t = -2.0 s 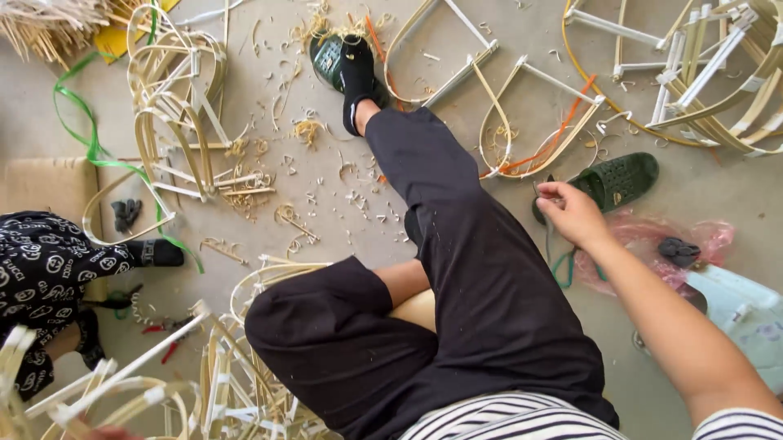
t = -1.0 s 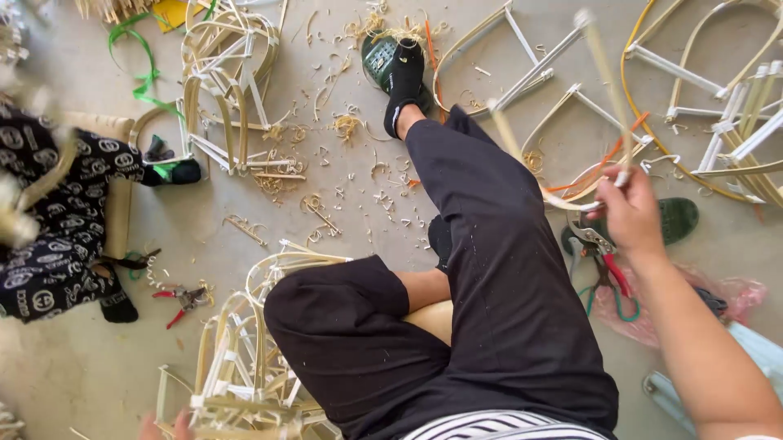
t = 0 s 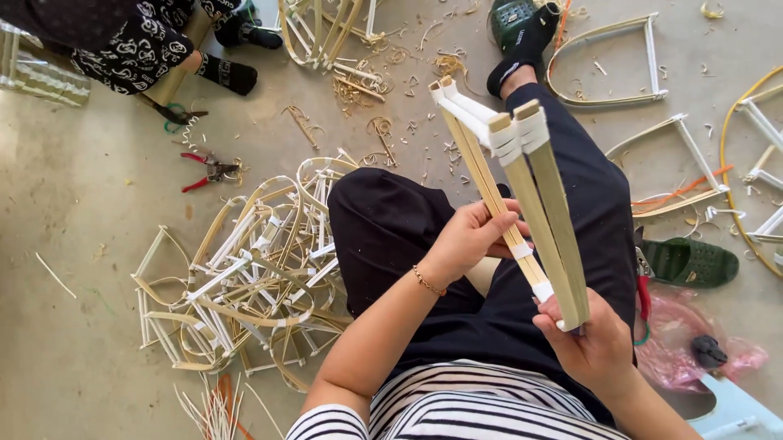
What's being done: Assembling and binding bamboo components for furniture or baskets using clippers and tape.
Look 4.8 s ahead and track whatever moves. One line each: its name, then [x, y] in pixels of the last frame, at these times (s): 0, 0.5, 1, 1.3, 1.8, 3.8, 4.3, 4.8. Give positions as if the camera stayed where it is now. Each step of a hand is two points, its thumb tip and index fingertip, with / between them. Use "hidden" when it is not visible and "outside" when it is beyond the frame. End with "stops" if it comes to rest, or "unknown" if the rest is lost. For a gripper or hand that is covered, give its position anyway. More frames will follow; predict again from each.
U-shaped bamboo frame with white crossbar: [514, 196] [566, 232] [550, 253] [540, 264] [558, 247] hidden hidden hidden
U-shaped bamboo frame with white crossbar: [667, 169] [667, 169] [667, 169] [667, 169] [667, 169] [667, 169] [667, 169] [680, 179]
left hand: [506, 207]/[519, 199] [476, 248]/[474, 228] [469, 203]/[469, 175] [463, 204]/[470, 189] [477, 214]/[469, 186] unknown
right hand: [540, 317]/[559, 308] [622, 242]/[626, 218] [593, 300]/[598, 267] [580, 341]/[578, 300] [637, 278]/[639, 258] [615, 289]/[609, 266] [668, 235]/[670, 225] [615, 219]/[619, 214]

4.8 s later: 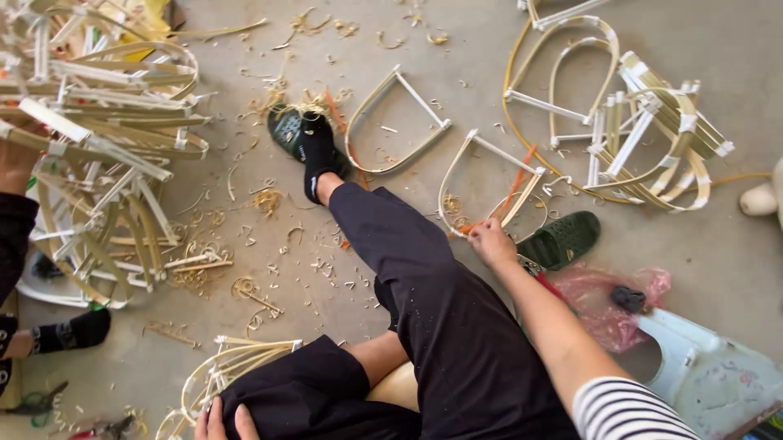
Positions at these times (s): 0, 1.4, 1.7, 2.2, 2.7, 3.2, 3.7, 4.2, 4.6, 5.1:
U-shaped bamboo frame with white crossbar: [489, 183] [385, 432] [381, 427] [424, 375] [456, 411] outside outside outside outside outside
red-handled pruning shears: [538, 274] [538, 274] [538, 274] [538, 274] [538, 274] [538, 274] [519, 273] [517, 286] [507, 311] [528, 376]
left hand: [239, 407]/[220, 401] [305, 383]/[315, 358] [305, 381]/[315, 356] outside outside [403, 435]/[404, 386] [398, 346]/[412, 335] [391, 357]/[405, 344] [404, 386]/[418, 357] [411, 428]/[426, 405]
right hand: [472, 243]/[473, 235] outside outside [470, 340]/[455, 322] [466, 359]/[443, 335] [438, 386]/[427, 376] [525, 288]/[543, 275] [524, 326]/[520, 302] [529, 360]/[525, 323] outside/[510, 407]

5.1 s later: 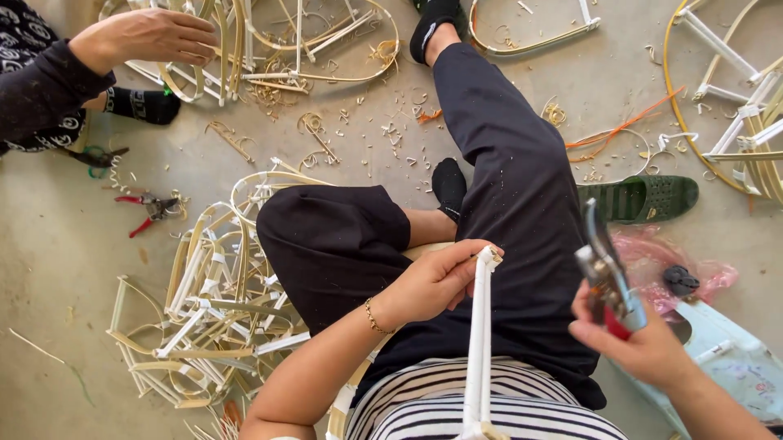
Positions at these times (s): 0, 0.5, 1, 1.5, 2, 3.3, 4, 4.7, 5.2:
U-shaped bamboo frame with white crossbar: [440, 367] [433, 370] [431, 369] [377, 330] hidden hidden hidden hidden hidden
U-shaped bamboo frame with white crossbar: [532, 20] [532, 20] [532, 20] [532, 20] [532, 20] [489, 179] [520, 182] [508, 222] [495, 233]
red-handled pruning shears: [608, 279] [536, 303] [524, 296] [556, 236] [578, 202] hidden hidden hidden hidden
left hand: [481, 265]/[501, 255] [471, 267]/[488, 262] [472, 268]/[484, 268] [401, 229]/[412, 218] [239, 236]/[204, 219] [392, 168]/[409, 159] [403, 205]/[405, 180] [425, 229]/[428, 205] [401, 229]/[398, 202]
right hand: [565, 334]/[565, 302] [548, 360]/[531, 283] [529, 335]/[525, 277] [553, 277]/[542, 243] [563, 223]/[600, 208] [517, 227]/[528, 212] [519, 305]/[510, 278] [507, 347]/[494, 312] [530, 294]/[524, 254]

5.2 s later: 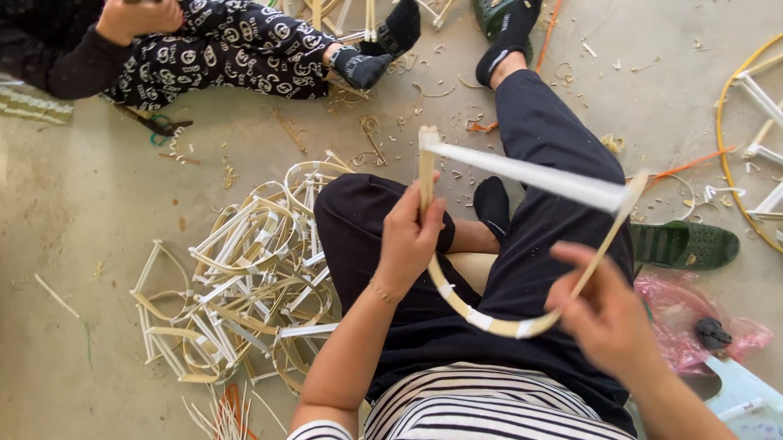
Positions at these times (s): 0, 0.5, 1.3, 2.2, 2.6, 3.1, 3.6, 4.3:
U-shaped bamboo frame with white crossbar: [524, 238] [587, 255] [580, 273] [566, 214] [573, 218] [638, 264] [689, 295] [695, 296]
dark grey sanding pad: [712, 334] [712, 334] [712, 334] [712, 334] [681, 338] [727, 294] [669, 263] [652, 265]
left hand: [442, 205]/[443, 179] [533, 331]/[558, 268] [512, 282]/[528, 236] [596, 283]/[605, 273] [600, 280]/[605, 269] [599, 283]/[604, 268] [593, 287]/[601, 264] [586, 284]/[598, 264]
right hand: [561, 292]/[560, 253] [569, 244]/[558, 214] [571, 241]/[562, 213] [611, 276]/[613, 272] [660, 344]/[668, 338] [680, 293]/[671, 272] [612, 278]/[613, 270] [617, 273]/[610, 276]

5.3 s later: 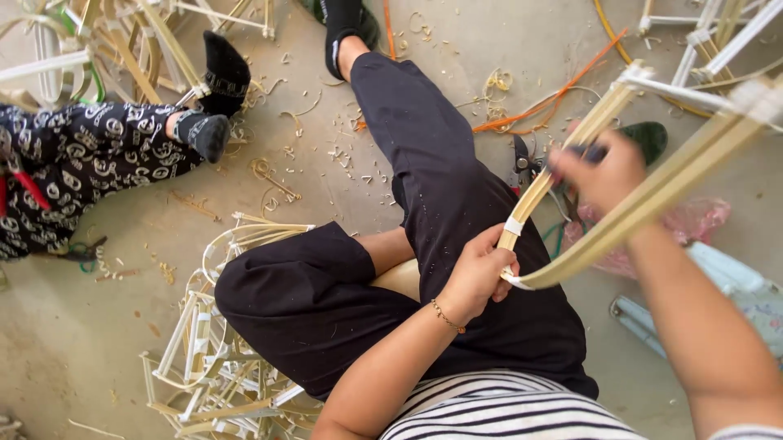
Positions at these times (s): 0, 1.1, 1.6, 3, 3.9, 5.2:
U-shaped bamboo frame with white crossbar: [642, 171] [567, 174] [559, 220] [629, 236] [579, 170] [450, 228]
dark grey sanding pad: [580, 159] [547, 173] [530, 214] [561, 191] [593, 112] [633, 195]
left hand: [511, 253]/[522, 227] [504, 239]/[519, 220] [501, 245]/[514, 217] [475, 213]/[472, 201] [510, 257]/[519, 236] [350, 249]/[369, 219]
right hand: [545, 174]/[557, 151] [529, 188]/[544, 184] [511, 209]/[522, 177] [548, 178]/[542, 164] [563, 124]/[588, 118] [524, 187]/[509, 170]

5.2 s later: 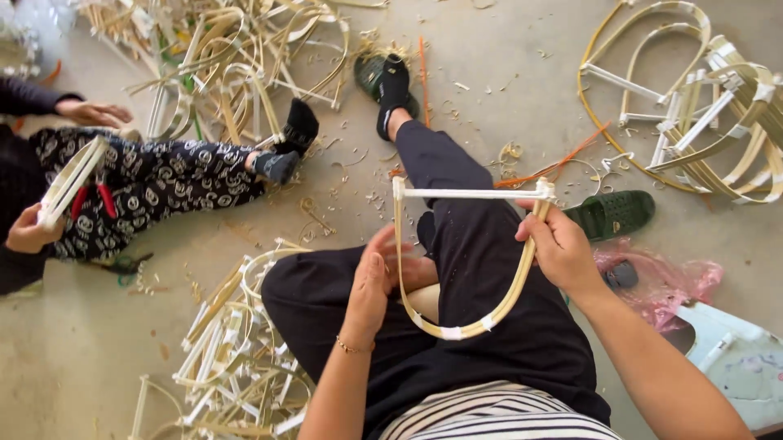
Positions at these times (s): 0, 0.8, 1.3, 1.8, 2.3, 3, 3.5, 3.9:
U-shaped bamboo frame with white crossbar: [467, 251] [452, 284] [476, 273] [493, 337] [393, 302] [420, 359] [442, 377] [433, 387]
red-handled pruning shears: [535, 212] [535, 212] [535, 212] [535, 212] [559, 210] [546, 273] [533, 289] [527, 295]
left hand: [386, 250]/[402, 233] [376, 235]/[377, 214] [418, 231]/[439, 218] [516, 266]/[521, 256] [435, 241]/[446, 228] [448, 275]/[459, 254] [456, 288]/[468, 259] [452, 289]/[466, 265]
right hand: [530, 218]/[518, 207] [506, 317]/[511, 291] [516, 272]/[513, 262] [539, 261]/[527, 251] [583, 226]/[586, 213] [578, 304]/[569, 259] [541, 334]/[537, 316] [539, 345]/[517, 288]

